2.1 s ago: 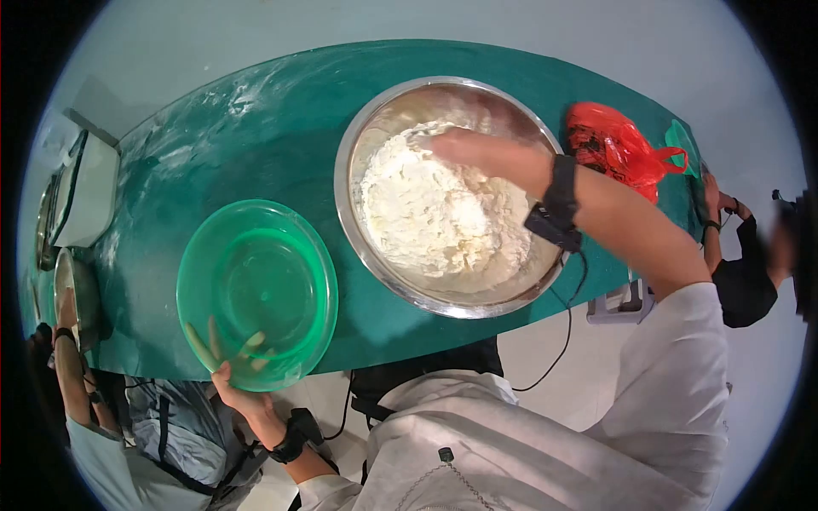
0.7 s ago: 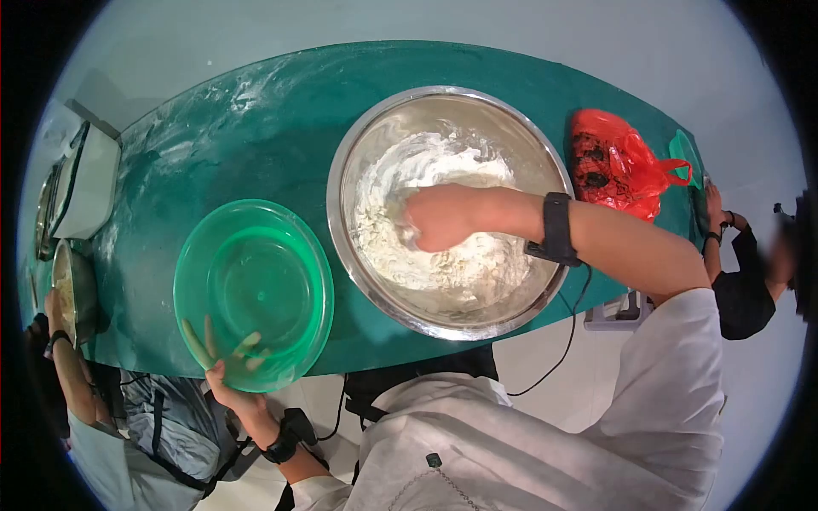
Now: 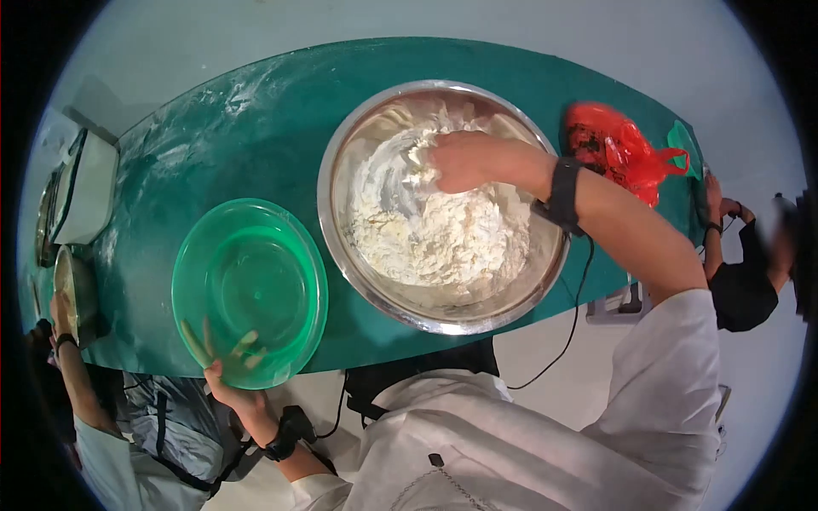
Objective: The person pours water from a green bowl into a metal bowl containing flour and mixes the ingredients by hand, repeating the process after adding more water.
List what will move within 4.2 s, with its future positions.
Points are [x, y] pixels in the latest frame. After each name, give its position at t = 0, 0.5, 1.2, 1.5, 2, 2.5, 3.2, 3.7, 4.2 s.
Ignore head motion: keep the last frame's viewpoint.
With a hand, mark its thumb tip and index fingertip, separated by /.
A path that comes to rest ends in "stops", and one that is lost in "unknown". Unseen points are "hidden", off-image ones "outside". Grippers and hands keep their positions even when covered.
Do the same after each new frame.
large steel mixing bowl: [444, 207] [447, 207] [443, 207] [444, 205] [448, 209] [445, 207] [444, 208] [441, 212] [447, 245]
crumbly flour dough: [437, 224] [445, 225] [452, 227] [445, 223] [445, 229] [440, 218] [433, 218] [437, 235] [443, 256]
right hand: [425, 191]/[429, 158] [511, 285]/[481, 256] [478, 194]/[470, 177] [503, 214]/[482, 198] [515, 281]/[475, 273] [479, 191]/[450, 166] [471, 266]/[452, 231] [396, 263]/[384, 241] [409, 286]/[375, 247]

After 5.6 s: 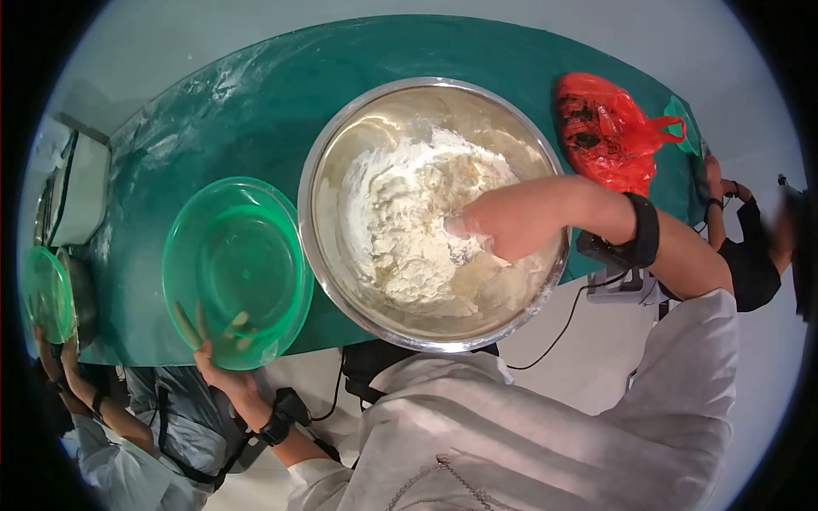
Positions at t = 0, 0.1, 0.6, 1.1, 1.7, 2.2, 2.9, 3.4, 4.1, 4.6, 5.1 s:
large translucent green plastic bowl: [238, 273] [237, 274] [236, 274] [193, 264] [248, 218] [263, 211] [294, 207] [298, 207] [296, 203] [280, 210] [205, 284]
crumbly flour dough: [427, 220] [430, 218] [437, 216] [439, 215] [445, 214] [445, 214] [445, 214] [445, 214] [445, 214] [445, 214] [438, 219]
left hand: [203, 342]/[198, 313] [203, 342]/[192, 316] [205, 346]/[196, 312] [151, 362]/[149, 314] [140, 348]/[147, 294] [163, 342]/[129, 258] [196, 332]/[134, 226] [204, 330]/[133, 217] [202, 328]/[130, 215] [167, 305]/[166, 236] [173, 373]/[174, 332]
right hand: [501, 246]/[465, 243] [505, 268]/[474, 269] [500, 228]/[472, 217] [502, 203]/[487, 189] [487, 205]/[482, 187] [495, 203]/[489, 190] [489, 204]/[488, 189] [496, 203]/[485, 185] [490, 205]/[487, 189] [493, 203]/[484, 186] [504, 215]/[487, 184]

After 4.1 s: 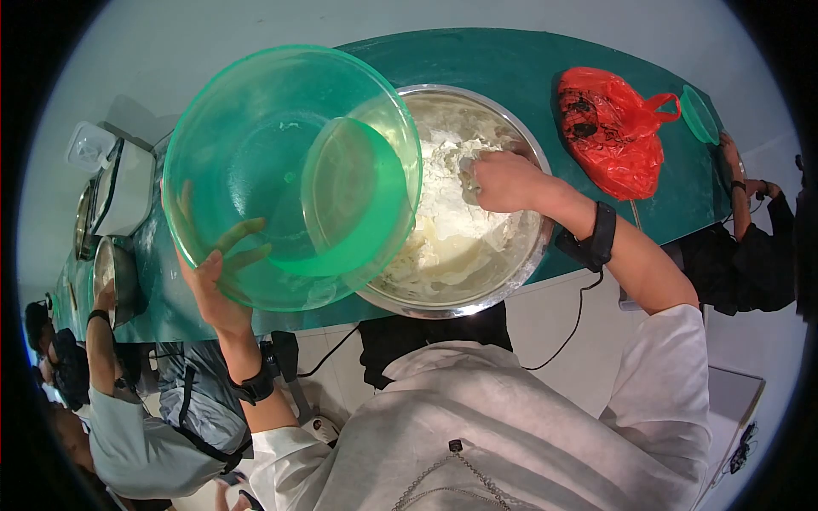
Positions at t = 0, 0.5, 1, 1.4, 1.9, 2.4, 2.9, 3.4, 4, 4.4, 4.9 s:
large translucent green plastic bowl: [293, 179] [291, 193] [234, 261] [265, 268] stops
large steel mixing bowl: [436, 201] [436, 201] [436, 201] [437, 203] [436, 204] [436, 203] [434, 204] [435, 204] [447, 213] stops
crumbly flour dough: [440, 202] [440, 202] [430, 206] [425, 205] [416, 212] [419, 205] [418, 203] [429, 210] [431, 209] stops
left hand: [216, 250]/[179, 186] [198, 254]/[204, 211] [197, 329]/[204, 299] [232, 326]/[232, 300] [233, 324]/[236, 300] [233, 320]/[233, 294] stops
right hand: [481, 193]/[481, 180] [483, 190]/[478, 178] [492, 200]/[477, 174] [481, 266]/[452, 256] [392, 177]/[381, 166] [370, 218]/[381, 200] [493, 255]/[469, 244] [385, 186]/[400, 157] [477, 275]/[461, 259] [510, 256]/[499, 228] [486, 287]/[464, 286]

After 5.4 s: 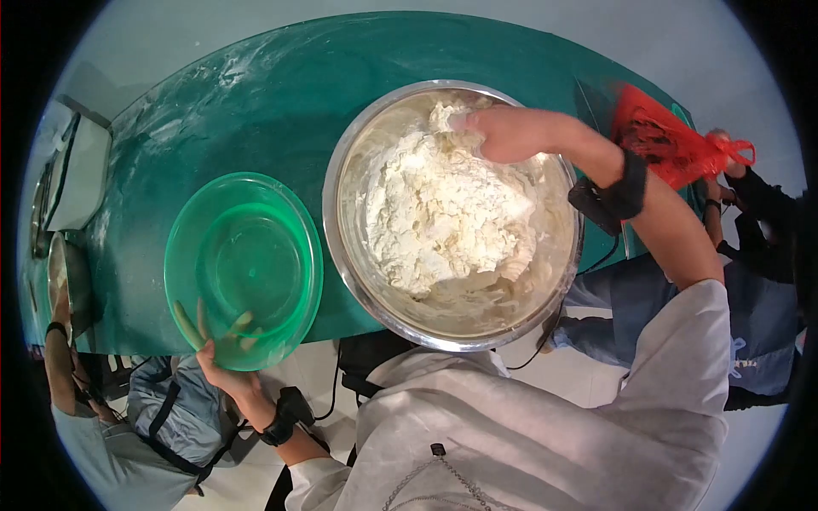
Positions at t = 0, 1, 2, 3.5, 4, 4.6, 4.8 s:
crumbly flour dough: [446, 208] [447, 214] [445, 212] [450, 215] [449, 216] [448, 215] [452, 226]
right hand: [474, 162]/[448, 132] [503, 246]/[471, 234] [482, 273]/[450, 265] [514, 244]/[503, 229] [428, 210]/[404, 181] [466, 235]/[452, 224] [406, 204]/[405, 197]

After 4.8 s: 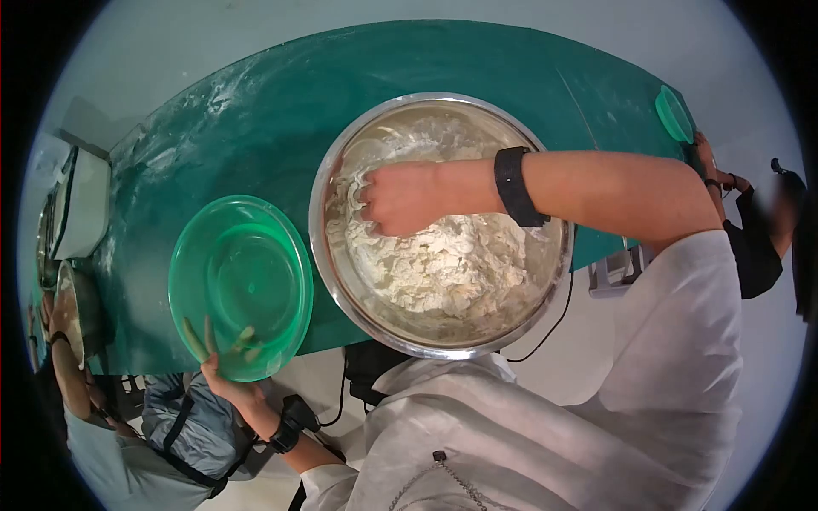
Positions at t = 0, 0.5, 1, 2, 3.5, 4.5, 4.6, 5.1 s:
large steel mixing bowl: [442, 225] [444, 224] [445, 227] [458, 233] stops
right hand: [395, 222]/[393, 215] [506, 235]/[505, 222] [439, 205]/[429, 200] [513, 229]/[483, 220] [501, 216]/[479, 207] [502, 292]/[469, 279] [493, 292]/[455, 285] [477, 291]/[425, 279]

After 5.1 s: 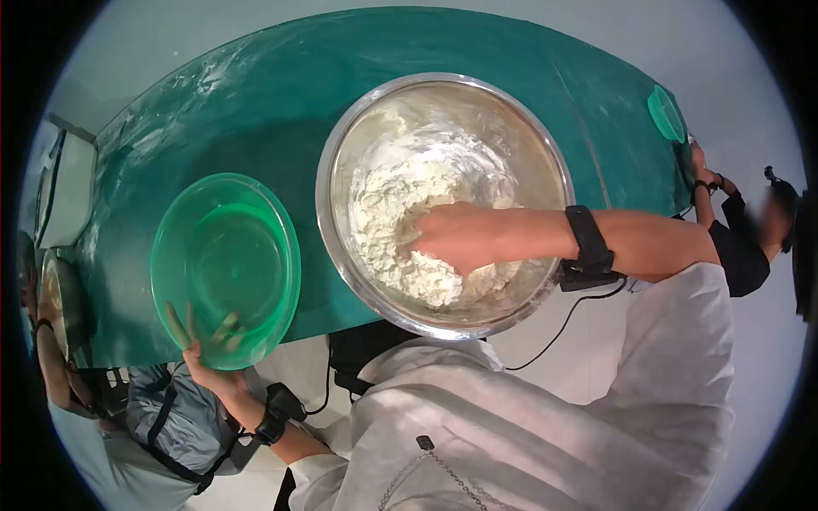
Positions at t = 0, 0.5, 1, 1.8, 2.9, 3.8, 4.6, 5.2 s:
large steel mixing bowl: [445, 206] [444, 206] [446, 208] [444, 208] [456, 223] [421, 149] [423, 145] [423, 142]
crumbly flour dough: [428, 225] [433, 215] [436, 220] [435, 223] [441, 230] [420, 159] [419, 158] [411, 159]
right hand: [465, 266]/[411, 254] [527, 292]/[482, 292] [481, 222]/[437, 185] [488, 291]/[451, 272] [512, 273]/[472, 267] [453, 183]/[421, 128] [444, 123]/[425, 81] [451, 227]/[419, 201]

